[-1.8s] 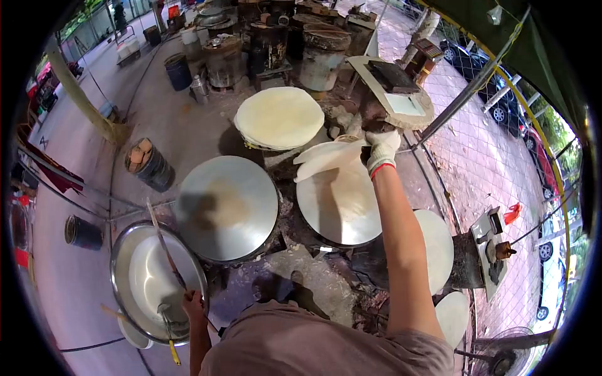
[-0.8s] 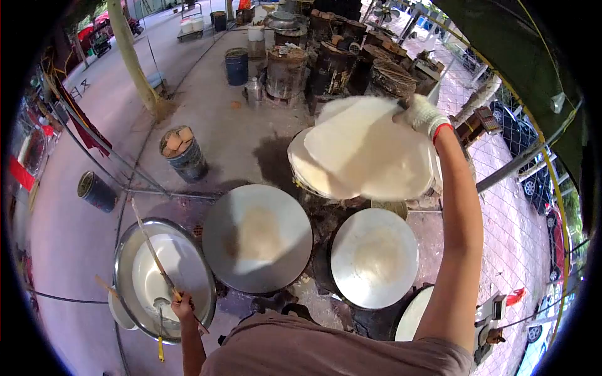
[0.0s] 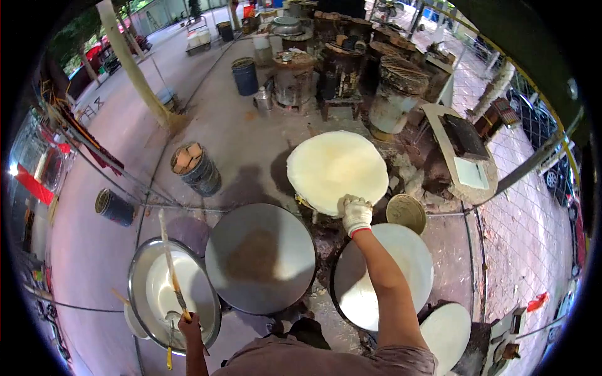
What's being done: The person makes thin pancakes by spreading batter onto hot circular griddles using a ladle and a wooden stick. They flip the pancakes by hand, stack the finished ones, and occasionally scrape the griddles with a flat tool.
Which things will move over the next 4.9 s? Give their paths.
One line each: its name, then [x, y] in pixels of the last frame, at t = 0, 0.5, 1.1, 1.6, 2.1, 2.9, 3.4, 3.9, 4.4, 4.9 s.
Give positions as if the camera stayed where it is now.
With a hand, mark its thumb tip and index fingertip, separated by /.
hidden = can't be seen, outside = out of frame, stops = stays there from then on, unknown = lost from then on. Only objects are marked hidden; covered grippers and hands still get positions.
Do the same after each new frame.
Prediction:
long flat wooden stick: [177, 287] [265, 316] outside outside outside outside outside outside outside outside
left hand: [196, 314]/[194, 317] [245, 340]/[239, 336] outside outside outside outside outside outside outside outside
right hand: [349, 210]/[349, 205] [315, 367]/[319, 366] outside unknown

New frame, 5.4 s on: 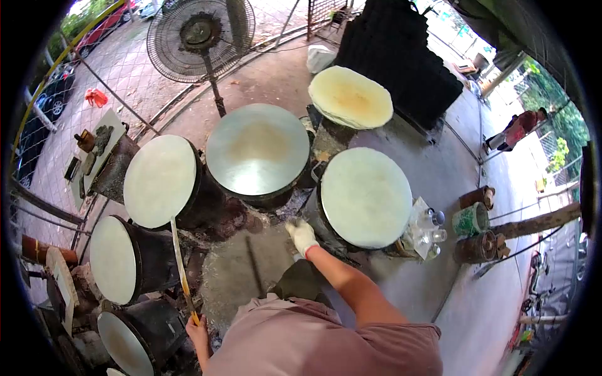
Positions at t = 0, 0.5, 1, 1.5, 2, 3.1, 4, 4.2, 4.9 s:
long flat wooden stick: [185, 285] [209, 275] [220, 260] [237, 245] [240, 236] hidden outside outside outside
thin round pancake: [366, 197] [366, 197] [369, 196] [374, 169] [381, 93] hidden hidden hidden hidden
left hand: [204, 317]/[202, 318] [217, 312]/[214, 312] [233, 300]/[230, 300] [248, 283]/[245, 283] [256, 272]/[253, 272] unknown
right hand: [288, 225]/[295, 220] [352, 246]/[361, 226] [360, 238]/[361, 236] [406, 172]/[406, 170] [430, 65]/[430, 64] unknown

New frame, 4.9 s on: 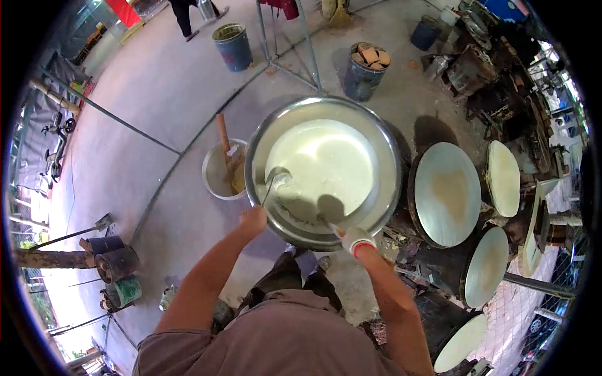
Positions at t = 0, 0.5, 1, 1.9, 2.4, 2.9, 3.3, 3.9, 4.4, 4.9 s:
long flat wooden stick: [340, 233] [352, 189] [347, 198] [407, 183] [380, 367] outside outside outside outside outside
metal ladle with yellow handle: [266, 197] [301, 147] [304, 157] [399, 95] outside outside outside outside outside outside
left hand: [263, 219]/[260, 215] [294, 194]/[289, 195] [295, 188]/[291, 186] [340, 157]/[336, 158] [391, 369]/[387, 369] outside outside outside outside outside
right hand: [344, 234]/[349, 237] [352, 204]/[352, 210] [355, 212]/[356, 212] [404, 203]/[399, 198] [368, 374]/[380, 369] outside outside outside outside outside

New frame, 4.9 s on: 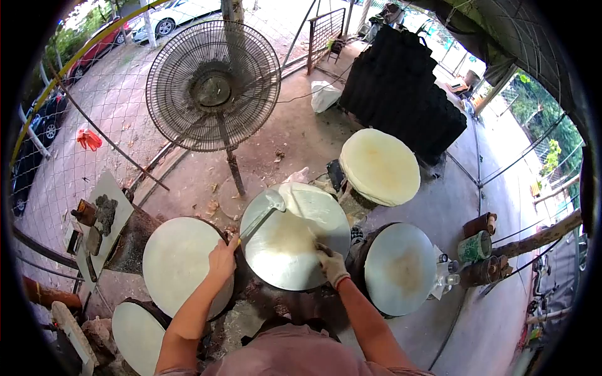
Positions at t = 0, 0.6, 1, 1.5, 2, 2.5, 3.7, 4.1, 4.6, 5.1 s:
long flat wooden stick: [313, 238] [308, 236] [302, 239] [315, 232] [305, 229] [318, 231] [282, 312] [279, 312] [311, 303] [338, 304]
metal ladle with yellow handle: [254, 226] [244, 252] [234, 262] [225, 266] [241, 289] [277, 307] [240, 338] outside outside [281, 371]
left hand: [231, 255]/[236, 236] [225, 286]/[228, 266] [235, 298]/[230, 290] [249, 298]/[250, 299] [269, 309]/[266, 312] [290, 342]/[283, 341] [260, 370]/[254, 364] outside outside outside
right hand: [321, 253]/[318, 248] [314, 246]/[312, 242] [314, 248]/[311, 245] [322, 237]/[319, 238] [316, 228]/[313, 231] [330, 231]/[325, 232] [295, 321]/[290, 317] [278, 317]/[280, 313] [306, 311]/[306, 311] [344, 311]/[345, 308]

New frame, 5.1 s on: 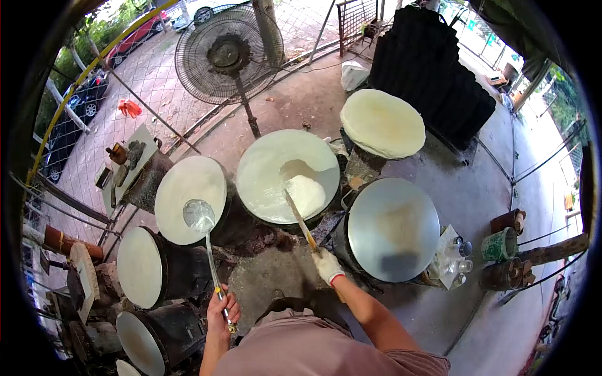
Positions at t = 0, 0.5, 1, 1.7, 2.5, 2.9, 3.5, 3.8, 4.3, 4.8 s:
long flat wooden stick: [311, 243] [327, 225] [332, 210] [320, 199] [297, 227] [293, 227] [416, 271] [428, 276] [422, 264] [415, 251]
metal ladle with yellow handle: [212, 265] [237, 250] [219, 249] [248, 239] [267, 209] [244, 219] [392, 244] [423, 241] [417, 216] [402, 203]
left hand: [223, 297]/[225, 289] [244, 285]/[247, 276] [221, 280]/[225, 273] [247, 267]/[251, 264] [277, 230]/[275, 232] [247, 242]/[247, 247] [374, 274]/[375, 269] [407, 260]/[405, 252] [391, 228]/[397, 220] [375, 213]/[388, 201]
right hand: [314, 250]/[319, 250] [330, 235]/[333, 232] [321, 211]/[325, 206] [321, 200]/[322, 199] [302, 233]/[301, 234] [298, 233]/[299, 227] [411, 279]/[412, 272] [418, 285]/[423, 280] [415, 270]/[415, 267] [413, 256]/[411, 253]

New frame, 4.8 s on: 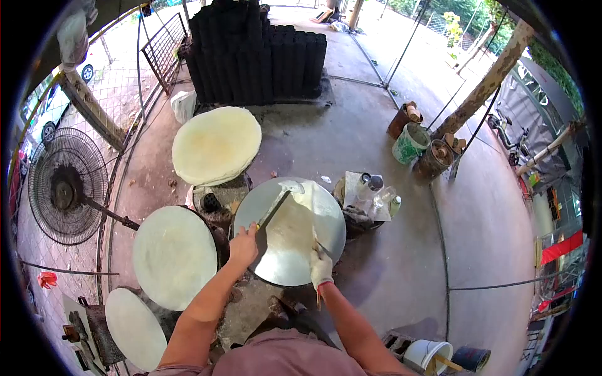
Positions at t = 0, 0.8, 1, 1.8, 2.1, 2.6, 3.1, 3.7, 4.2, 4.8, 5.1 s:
long flat wooden stick: [315, 243] [312, 234] [294, 235] [300, 234] [303, 239] [325, 245] [328, 223] [336, 263] [282, 309] [299, 314] [322, 312]
metal ladle with yellow handle: [267, 214] [234, 230] [234, 241] [223, 272] [219, 287] [222, 327] [239, 339] [247, 351] outside outside outside
left hand: [251, 243]/[252, 224] [210, 261]/[216, 245] [212, 275]/[216, 257] [238, 302]/[229, 294] [250, 309]/[247, 308] [254, 337]/[253, 336] [270, 347]/[268, 345] [272, 364]/[270, 360] outside outside outside
right hand: [317, 248]/[314, 246] [309, 242]/[307, 235] [301, 243]/[299, 238] [312, 238]/[308, 236] [313, 240]/[309, 240] [331, 240]/[330, 242] [335, 224]/[334, 227] [347, 264]/[343, 265] [281, 316]/[280, 318] [302, 317]/[302, 318] [327, 316]/[327, 316]

